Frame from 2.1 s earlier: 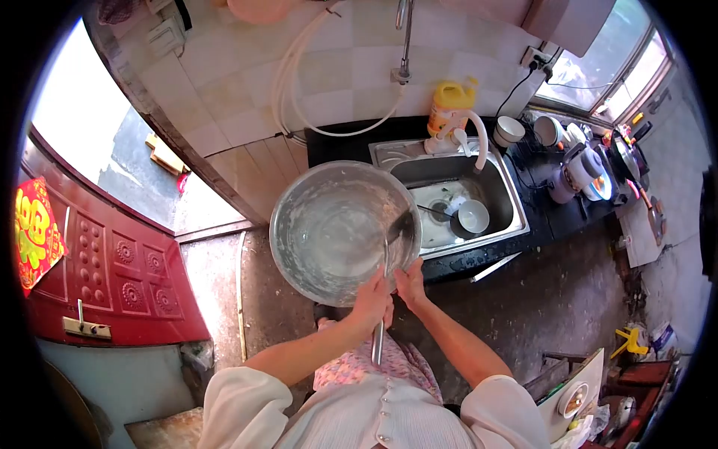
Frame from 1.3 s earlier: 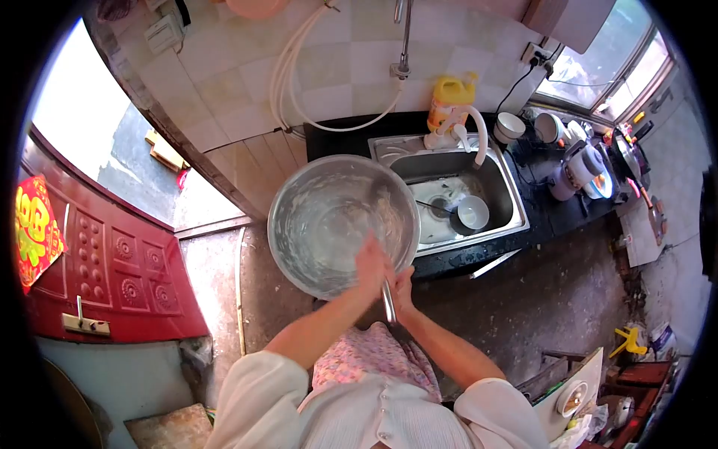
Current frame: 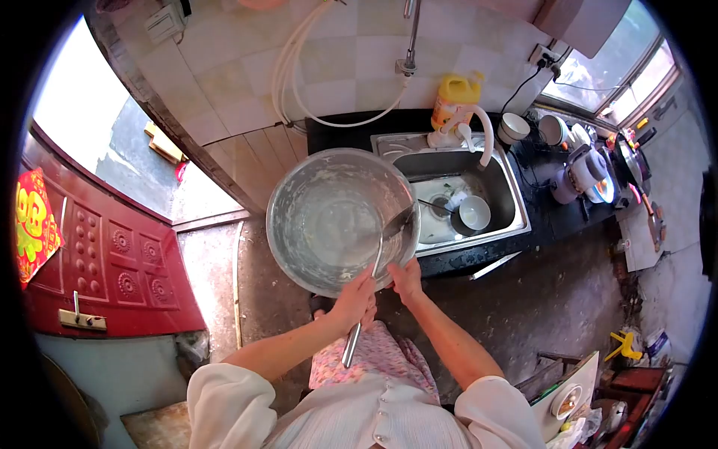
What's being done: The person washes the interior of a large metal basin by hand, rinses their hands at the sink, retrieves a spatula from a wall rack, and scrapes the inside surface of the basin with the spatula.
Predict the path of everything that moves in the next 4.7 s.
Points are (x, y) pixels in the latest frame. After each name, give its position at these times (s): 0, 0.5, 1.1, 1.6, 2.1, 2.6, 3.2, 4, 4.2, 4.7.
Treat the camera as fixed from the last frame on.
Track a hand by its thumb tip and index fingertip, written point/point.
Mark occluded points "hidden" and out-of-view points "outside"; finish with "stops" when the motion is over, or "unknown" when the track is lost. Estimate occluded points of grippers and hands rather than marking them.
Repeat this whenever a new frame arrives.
long-handled metal spatula: (371, 282) (366, 248) (352, 279) (358, 258) (343, 256) (315, 282) (299, 293) (305, 261) (305, 277) (301, 260)
left hand: (372, 280)/(379, 271) (370, 243)/(371, 231) (350, 279)/(360, 268) (361, 251)/(368, 252) (345, 252)/(348, 237) (305, 299)/(318, 275) (286, 309)/(305, 283) (299, 278)/(306, 254) (295, 294)/(304, 269) (300, 268)/(301, 245)
right hand: (389, 264)/(395, 254) (379, 277)/(385, 268) (397, 260)/(406, 241) (398, 260)/(411, 246) (396, 258)/(410, 246) (401, 257)/(416, 244) (405, 253)/(417, 243) (405, 241)/(417, 232) stops

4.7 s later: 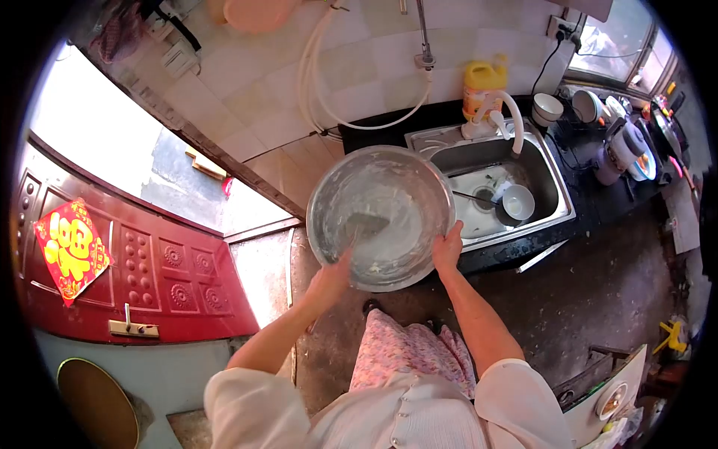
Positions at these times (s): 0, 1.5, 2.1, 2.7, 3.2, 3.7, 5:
large round metal basin: (381, 218) (383, 222) (385, 229) (383, 233) (388, 235) (392, 231) (385, 223)
long-handled metal spatula: (342, 263) (369, 250) (337, 258) (353, 252) (352, 250) (355, 246) (312, 257)
left hand: (342, 270)/(342, 249) (350, 268)/(372, 245) (313, 269)/(336, 258) (338, 260)/(359, 252) (346, 260)/(359, 254) (351, 254)/(359, 254) (304, 258)/(325, 258)
right hand: (443, 234)/(453, 225) (444, 237)/(458, 228) (439, 259)/(448, 246) (439, 256)/(448, 241) (442, 258)/(453, 242) (443, 254)/(454, 241) (444, 238)/(449, 234)

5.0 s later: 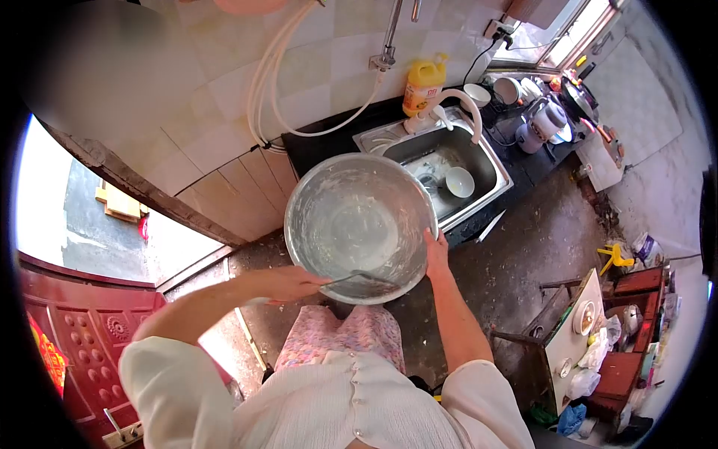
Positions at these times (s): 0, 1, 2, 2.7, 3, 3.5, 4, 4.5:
long-handled metal spatula: (320, 285) (368, 261) (332, 270) (340, 271) (386, 253) (364, 273) (361, 268) (351, 235)
left hand: (314, 289)/(332, 281) (373, 258)/(378, 249) (325, 283)/(336, 260) (353, 278)/(339, 254) (380, 264)/(368, 252) (297, 258)/(298, 261) (318, 265)/(305, 263) (323, 268)/(307, 264)
right hand: (427, 229)/(426, 224) (440, 231)/(429, 230) (419, 242)/(421, 234) (410, 224)/(424, 205) (363, 231)/(366, 210) (342, 256)/(342, 259) (339, 243)/(342, 245) (328, 223)/(333, 222)

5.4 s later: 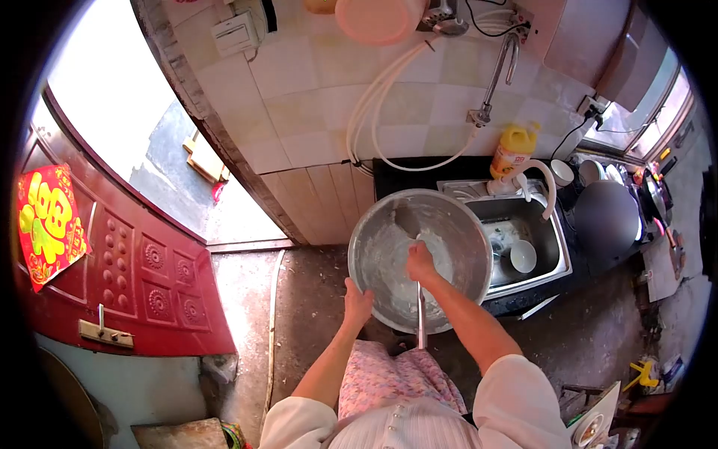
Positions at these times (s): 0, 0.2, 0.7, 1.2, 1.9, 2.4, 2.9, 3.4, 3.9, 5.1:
large round metal basin: (421, 262) (417, 257) (415, 258) (419, 261) (410, 258) (425, 279) (427, 266) (428, 271) (442, 277) (442, 274)
long-handled metal spatula: (418, 271) (411, 286) (420, 283) (427, 309) (416, 295) (432, 309) (437, 304) (438, 308) (454, 302) (444, 280)
left hand: (370, 291)/(356, 283) (368, 289)/(357, 280) (362, 278)/(352, 275) (354, 286)/(356, 275) (353, 289)/(352, 274) (353, 286)/(360, 277) (358, 278)/(364, 279) (355, 271)/(366, 273) (369, 278)/(378, 283) (386, 288)/(374, 273)
right hand: (406, 254)/(410, 251) (394, 260)/(398, 261) (400, 279)/(404, 278) (407, 302)/(411, 298) (400, 293)/(407, 290) (416, 311)/(418, 305) (424, 304)/(427, 299) (424, 309)/(428, 306) (438, 281)/(437, 283) (441, 259)/(440, 258)

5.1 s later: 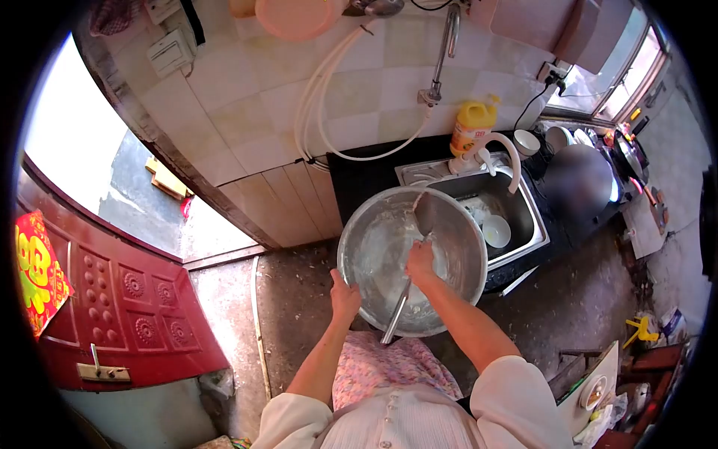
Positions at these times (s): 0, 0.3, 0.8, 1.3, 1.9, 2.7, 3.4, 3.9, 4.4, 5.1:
large round metal basin: (412, 262) (404, 256) (396, 254) (395, 254) (398, 253) (399, 253) (402, 252) stops
long-handled metal spatula: (414, 267) (404, 276) (398, 279) (399, 269) (411, 293) (406, 297) (410, 294) (423, 290) (436, 292) (422, 293)
left hand: (353, 284)/(339, 271) (347, 284)/(331, 270) (341, 284)/(327, 273) (340, 285)/(328, 278) (329, 274)/(332, 273) (329, 272)/(335, 274) (351, 294)/(343, 281) (350, 286)/(344, 278) (343, 279)/(346, 279) (340, 282)/(345, 285)
right hand: (407, 247)/(407, 246) (383, 258)/(387, 252) (376, 264)/(381, 258) (379, 255)/(383, 247) (387, 288)/(390, 283) (382, 289)/(389, 286) (386, 282)/(391, 277) (412, 297)/(412, 286) (432, 297)/(427, 289) (399, 288)/(401, 284)

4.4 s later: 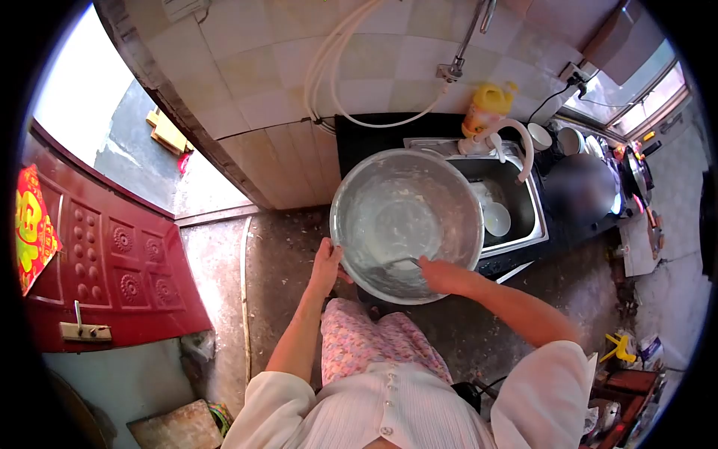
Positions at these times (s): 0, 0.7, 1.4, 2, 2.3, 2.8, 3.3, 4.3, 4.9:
long-handled metal spatula: (433, 271) (418, 270) (434, 235) (433, 267) (421, 254) (373, 238) (359, 260) (332, 241) (343, 255)
left hand: (339, 246)/(342, 245) (335, 248)/(340, 252) (338, 252)/(336, 258) (341, 240)/(339, 244) (334, 241)/(329, 246) (358, 274)/(360, 248) (326, 280)/(348, 263) (293, 249)/(312, 243) (313, 252)/(329, 251)
right hand: (429, 275)/(424, 266) (395, 262)/(398, 257) (427, 230)/(430, 224) (426, 266)/(425, 252) (407, 235)/(413, 228) (400, 226)/(408, 216) (458, 253)/(470, 249) (462, 252)/(469, 249) (471, 249)/(465, 247)

